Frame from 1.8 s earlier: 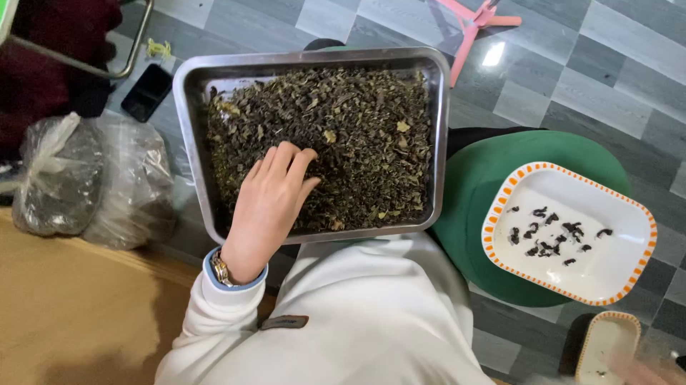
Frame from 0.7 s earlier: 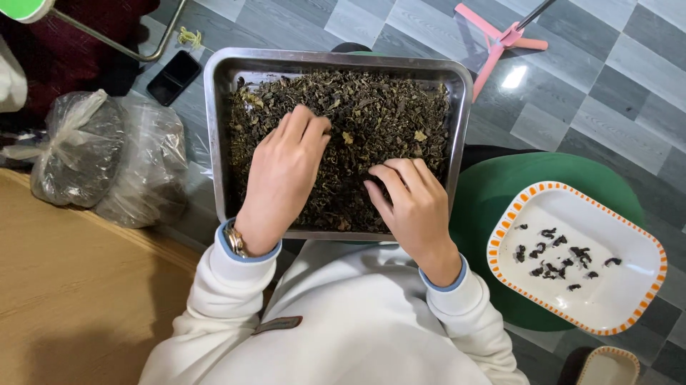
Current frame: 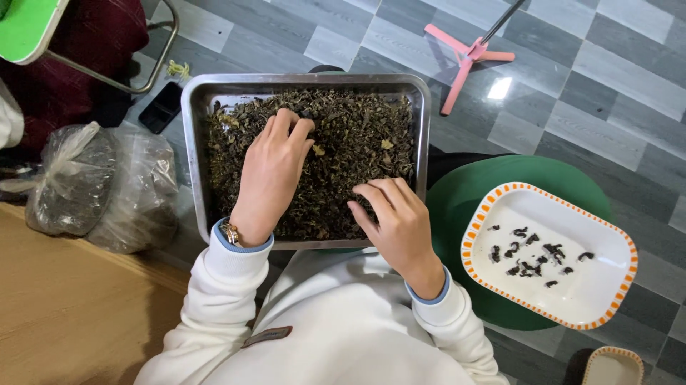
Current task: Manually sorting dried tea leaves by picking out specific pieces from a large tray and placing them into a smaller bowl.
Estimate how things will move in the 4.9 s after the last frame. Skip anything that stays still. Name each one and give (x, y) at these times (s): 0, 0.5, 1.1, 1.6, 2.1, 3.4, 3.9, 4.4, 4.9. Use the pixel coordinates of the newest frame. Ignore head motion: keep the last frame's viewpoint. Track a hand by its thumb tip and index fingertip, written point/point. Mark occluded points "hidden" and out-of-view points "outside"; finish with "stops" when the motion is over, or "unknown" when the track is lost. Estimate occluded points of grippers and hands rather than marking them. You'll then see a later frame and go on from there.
left hand: (311, 138)/(309, 129) (325, 174)/(329, 171) (348, 220)/(352, 219) (254, 144)/(251, 136) (270, 147)/(268, 138) (344, 212)/(351, 205) (347, 209)/(352, 208) (340, 206)/(344, 222) (347, 213)/(350, 218)
right hand: (350, 197)/(354, 190) (356, 201)/(359, 192) (370, 222)/(369, 220) (571, 273)/(582, 265) (540, 268)/(551, 259) (362, 209)/(355, 207) (362, 207)/(357, 208) (359, 210)/(354, 211) (361, 213)/(358, 207)

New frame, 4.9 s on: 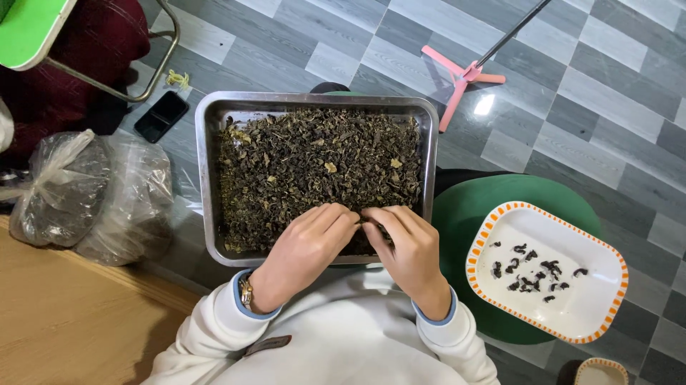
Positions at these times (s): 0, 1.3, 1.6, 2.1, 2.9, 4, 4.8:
dark dried tea leaf piece: hidden hidden hidden (363, 231) (403, 237) (565, 270) (550, 262)
left hand: (352, 219)/(355, 224) (262, 147)/(263, 136) (268, 146)/(267, 139) (343, 224)/(348, 220) (283, 197)/(285, 188) (257, 178)/(256, 150) (263, 177)/(260, 155)
right hand: (366, 219)/(363, 214) (569, 274)/(584, 261) (503, 254)/(509, 245) (370, 244)/(374, 230) (407, 240)/(405, 231) (564, 278)/(569, 269) (550, 274)/(560, 265)

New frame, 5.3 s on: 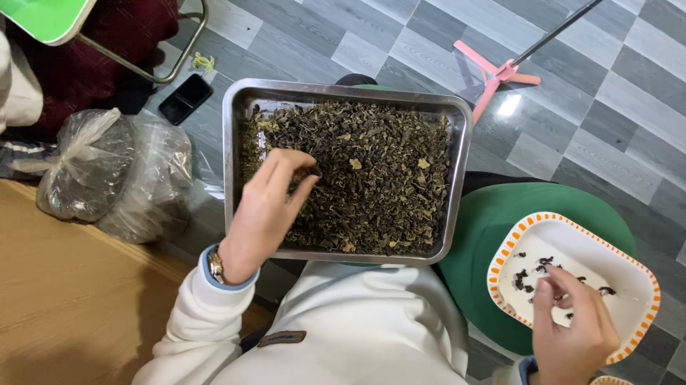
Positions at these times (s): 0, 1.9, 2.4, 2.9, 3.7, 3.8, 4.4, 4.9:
long dark dried tea leaf piece: (315, 171) hidden hidden hidden hidden hidden (356, 174) hidden
right hand: (545, 285)/(553, 270) (508, 291)/(518, 294) (506, 289)/(520, 294) (499, 288)/(516, 285) (438, 284)/(443, 273) (432, 285)/(437, 270) (424, 285)/(427, 269) (436, 239)/(406, 224)

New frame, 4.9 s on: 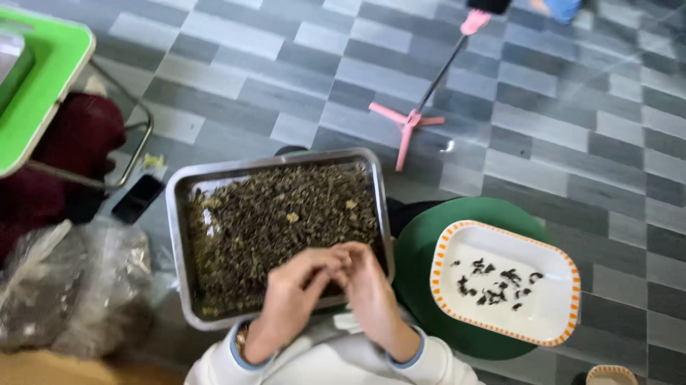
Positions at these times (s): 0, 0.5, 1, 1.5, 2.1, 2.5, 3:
left hand: (337, 273)/(341, 261) (362, 298)/(374, 276) (363, 313)/(366, 304) (252, 230)/(256, 218) (268, 216)/(270, 174) (266, 213)/(270, 189) (266, 212)/(270, 192)
right hand: (369, 256)/(342, 249) (360, 251)/(346, 259) (450, 285)/(465, 294) (522, 277)/(521, 273) (477, 278)/(483, 271) (475, 283)/(478, 273) (472, 282)/(477, 272)

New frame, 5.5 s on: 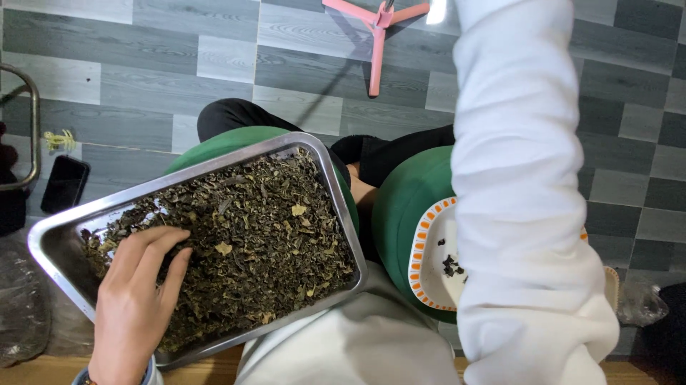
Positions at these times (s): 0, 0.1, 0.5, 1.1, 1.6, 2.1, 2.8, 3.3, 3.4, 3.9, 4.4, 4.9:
dark dried tea leaf piece: hidden hidden hidden hidden hidden hidden (330, 276) (563, 256) (564, 253) (555, 235) hidden hidden
left hand: (186, 256)/(181, 233) (185, 257)/(179, 235) (191, 263)/(190, 259) (196, 279)/(185, 263) (191, 274)/(196, 259) (188, 277)/(194, 268) (180, 291)/(169, 285) (190, 284)/(178, 279) (192, 284)/(181, 277) (226, 293)/(187, 262) (221, 286)/(185, 256) (208, 286)/(183, 257)

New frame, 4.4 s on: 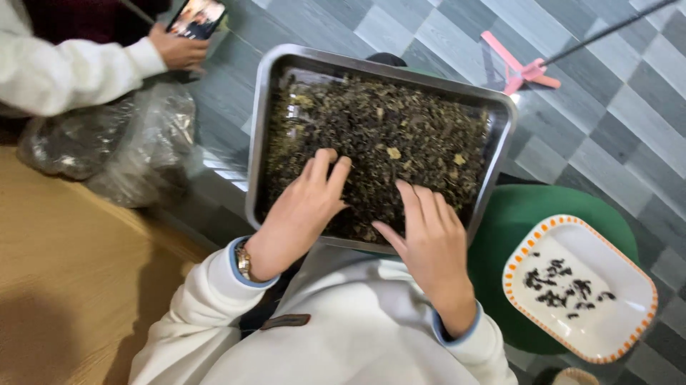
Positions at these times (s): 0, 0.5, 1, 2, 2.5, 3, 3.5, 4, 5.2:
dark dried tea leaf piece: hidden hidden hidden hidden hidden (402, 194) (436, 225) (569, 299) hidden
left hand: (342, 204)/(346, 160) (351, 192)/(362, 155) (352, 184)/(358, 169) (359, 177)/(359, 176) (361, 184)/(354, 183) (381, 180)/(374, 171) (374, 179)/(368, 174) (363, 179)/(366, 172) (404, 245)/(411, 242)
right hand: (371, 219)/(399, 183) (369, 209)/(392, 173) (386, 195)/(396, 178) (398, 188)/(401, 182) (398, 190)/(401, 189) (403, 191)/(405, 192) (441, 226)/(439, 222) (569, 310)/(578, 301) (428, 255)/(433, 246)

